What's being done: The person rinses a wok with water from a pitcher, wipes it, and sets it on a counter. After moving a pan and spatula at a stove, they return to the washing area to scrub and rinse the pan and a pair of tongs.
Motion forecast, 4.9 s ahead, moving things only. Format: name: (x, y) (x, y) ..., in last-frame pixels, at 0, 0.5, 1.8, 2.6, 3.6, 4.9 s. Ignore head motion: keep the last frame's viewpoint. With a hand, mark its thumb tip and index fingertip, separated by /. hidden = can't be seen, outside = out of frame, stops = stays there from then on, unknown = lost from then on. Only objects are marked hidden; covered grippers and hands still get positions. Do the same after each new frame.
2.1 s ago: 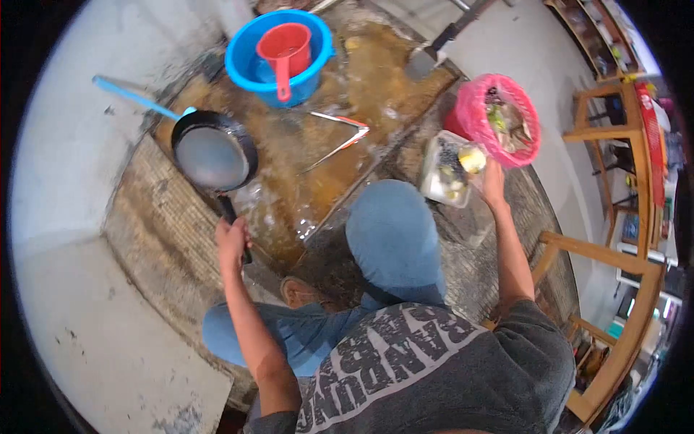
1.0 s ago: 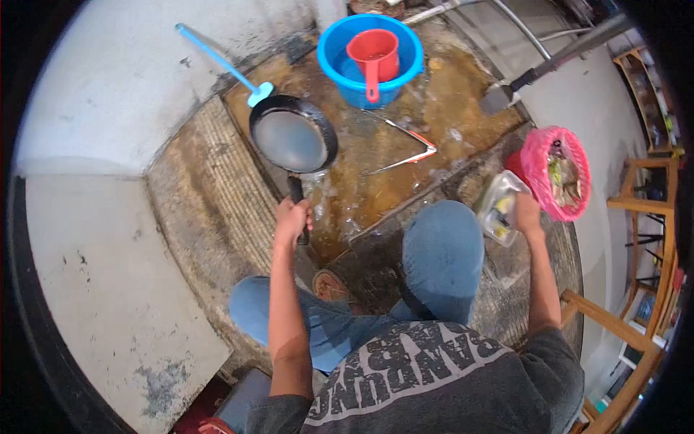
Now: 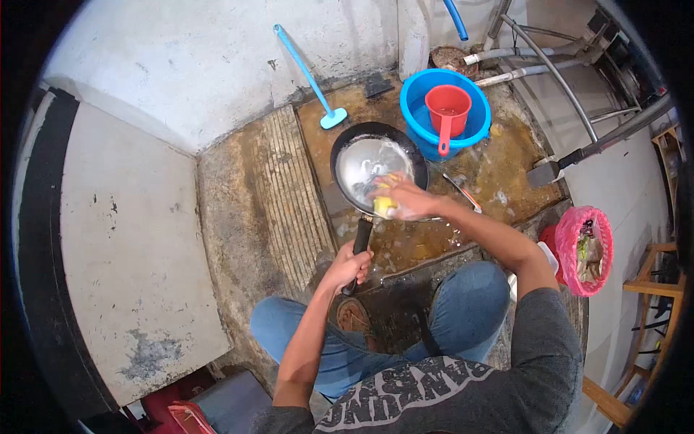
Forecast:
black frying pan: (377, 170) (377, 181) (392, 187) (395, 183) (378, 185) (390, 193)
yellow sponge with steel scourer: (384, 202) (403, 187) (362, 177) (361, 165) (393, 196) (390, 221)
left hand: (372, 255)/(369, 253) (369, 263)/(367, 260) (379, 270)/(375, 266) (382, 265)/(378, 262) (370, 263)/(366, 261) (370, 275)/(366, 270)
right hand: (390, 211)/(371, 193) (397, 187)/(397, 170) (366, 178)/(364, 169) (359, 178)/(364, 162) (393, 197)/(393, 180) (386, 220)/(384, 203)

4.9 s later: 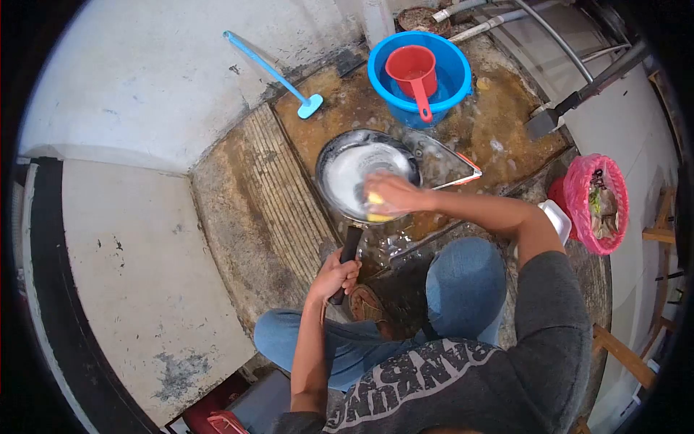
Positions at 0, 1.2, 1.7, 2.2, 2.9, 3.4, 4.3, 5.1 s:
black frying pan: (367, 177) (363, 172) (373, 176) (365, 204) (361, 229) (362, 239) (362, 227) (339, 192)
yellow sponge with steel scourer: (376, 204) (386, 207) (377, 204) (369, 201) (390, 164) (377, 195) (373, 177) (362, 202)
left hand: (360, 267)/(355, 262) (353, 259)/(351, 256) (359, 250)/(359, 247) (315, 222)/(334, 233) (332, 208)/(336, 209) (289, 209)/(312, 222) (257, 215)/(296, 222) (257, 205)/(289, 201)
right hand: (372, 204)/(367, 187) (395, 224)/(371, 197) (388, 211)/(378, 194) (383, 208)/(371, 198) (382, 176)/(374, 168) (374, 215)/(366, 191) (368, 189)/(364, 161) (358, 221)/(353, 192)

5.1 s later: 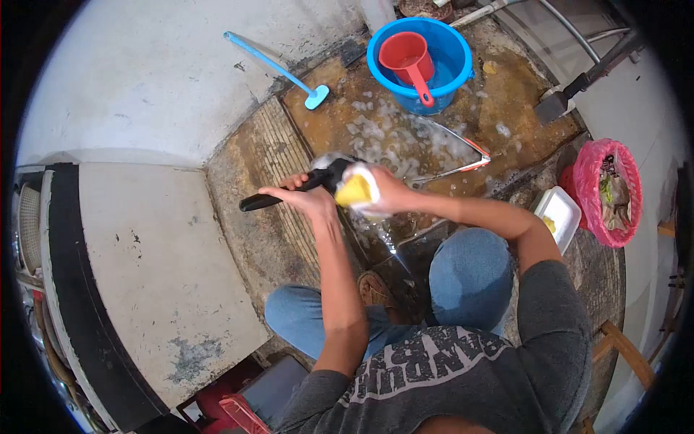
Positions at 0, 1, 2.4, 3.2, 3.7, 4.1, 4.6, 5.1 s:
black frying pan: (337, 180) (329, 179) (318, 162) (316, 173) (327, 175) (360, 174) (365, 180) (373, 187)
yellow sponge with steel scourer: (355, 189) (543, 189) (552, 229) stops
blue plastic basin: (419, 64) (419, 64) (419, 64) (419, 64) (419, 64) (419, 64) (426, 63) (436, 76)
left hand: (258, 195)/(289, 190) (211, 207)/(242, 197) (254, 144)/(289, 153) (254, 151)/(288, 163) (248, 157)/(287, 167) (264, 152)/(303, 163) (247, 163)/(293, 171) (261, 160)/(304, 168)
right hand: (355, 208)/(349, 180) (533, 194)/(539, 173) outside unknown

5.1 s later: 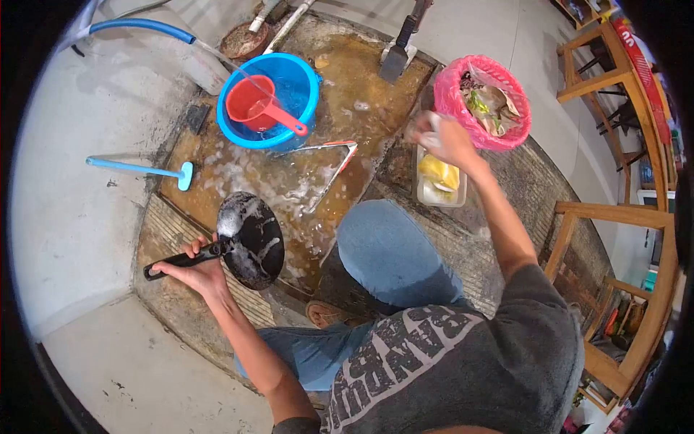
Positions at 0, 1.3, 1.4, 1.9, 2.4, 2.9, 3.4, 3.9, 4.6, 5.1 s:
black frying pan: (249, 241) (243, 232) (249, 239) (231, 239) (230, 253) (234, 238) (256, 251) (263, 245) (238, 251) (236, 233)
yellow sponge with steel scourer: (439, 171) (255, 173) (205, 214) (165, 235) (171, 212) (147, 200) (164, 204) (150, 161) (190, 228) (184, 224)
left hand: (155, 271)/(189, 259) (161, 256)/(192, 215) (162, 254)/(191, 213) (150, 266)/(165, 220) (211, 227)/(199, 213) (223, 225)/(219, 216) (240, 225)/(238, 220) (245, 222)/(238, 219) (215, 229)/(196, 217) (175, 242)/(182, 220)
right hand: (414, 139)/(420, 123) (264, 194)/(245, 153) (224, 227)/(196, 200) (178, 246)/(157, 219) (175, 229)/(165, 205) (149, 230)/(142, 215) (173, 210)/(158, 201) (152, 180)/(148, 164) (200, 244)/(185, 222) (194, 239)/(179, 220)

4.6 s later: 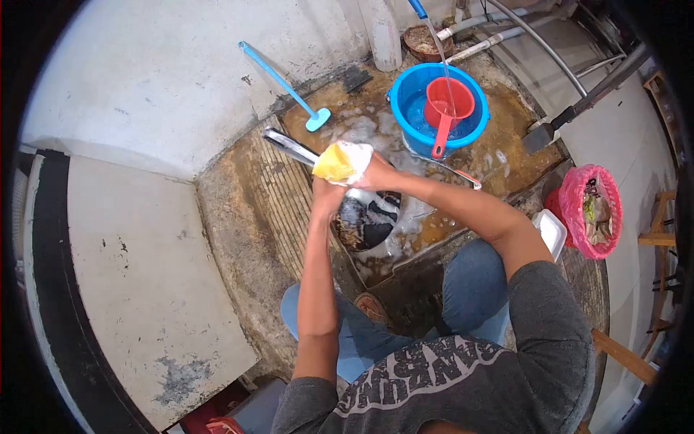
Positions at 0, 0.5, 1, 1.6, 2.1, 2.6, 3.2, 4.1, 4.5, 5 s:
black frying pan: (365, 212) (383, 195) (381, 205) (372, 192) (382, 201) (368, 188) (368, 174) (360, 173) (374, 187) (389, 201)
yellow sponge with steel scourer: (339, 163) (344, 155) (344, 152) (314, 151) (303, 122) (435, 132) (547, 233) stops
red plastic water dipper: (448, 102) (448, 102) (448, 102) (448, 102) (448, 102) (448, 102) (448, 102) (436, 101) (425, 100) (381, 66)
left hand: (359, 179)/(344, 157) (319, 164)/(333, 151) (320, 172)/(343, 163) (359, 172)/(351, 160) (372, 207)/(374, 188) (345, 173)/(340, 174) (343, 159)/(342, 160) (340, 159)/(340, 160) (337, 151)/(349, 168) (386, 150)/(387, 165)
right hand: (336, 182)/(335, 154) (339, 174)/(338, 148) (336, 170)/(333, 140) (312, 165)/(308, 140) (290, 147)/(287, 148) (413, 161)/(416, 131) (539, 209)/(553, 193) (440, 119)/(447, 117) (433, 113)/(432, 120) (389, 98)/(392, 94)

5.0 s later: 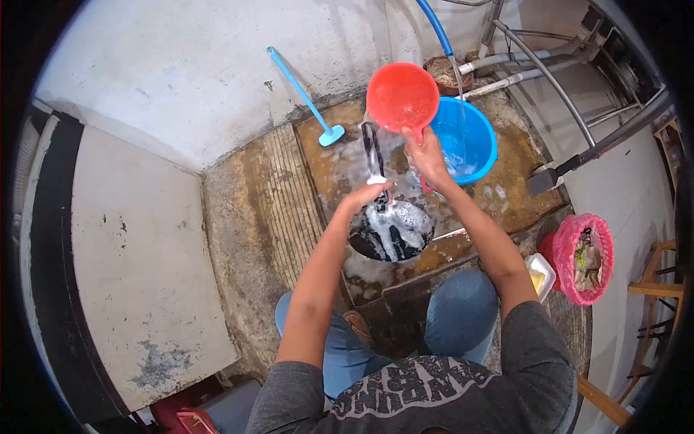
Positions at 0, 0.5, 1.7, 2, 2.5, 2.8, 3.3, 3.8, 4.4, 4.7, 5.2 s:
black frying pan: (389, 228) (387, 204) (360, 177) (358, 170) (348, 168) (344, 165) (372, 180) (367, 173) (351, 164) (351, 149) (327, 174)
red plastic water dipper: (402, 99) (370, 72) (366, 105) (362, 108) (394, 123) (385, 129) (392, 96) (469, 140) stops
left hand: (394, 179)/(392, 193) (382, 167)/(386, 175) (334, 133)/(341, 148) (339, 138)/(344, 152) (294, 136)/(300, 150) (301, 142)/(306, 154) (336, 147)/(339, 155) (345, 167)/(336, 176) (343, 194)/(316, 159) (298, 195)/(318, 201) (323, 209)/(334, 226)
right hand: (405, 131)/(408, 126) (364, 110)/(379, 96) (368, 142)/(382, 132) (367, 151)/(380, 140) (407, 167)/(417, 156) (399, 176)/(408, 165) (402, 142)/(410, 133) (420, 164)/(442, 144) (396, 174)/(397, 170) (398, 157)/(402, 152) (443, 133)/(440, 144)

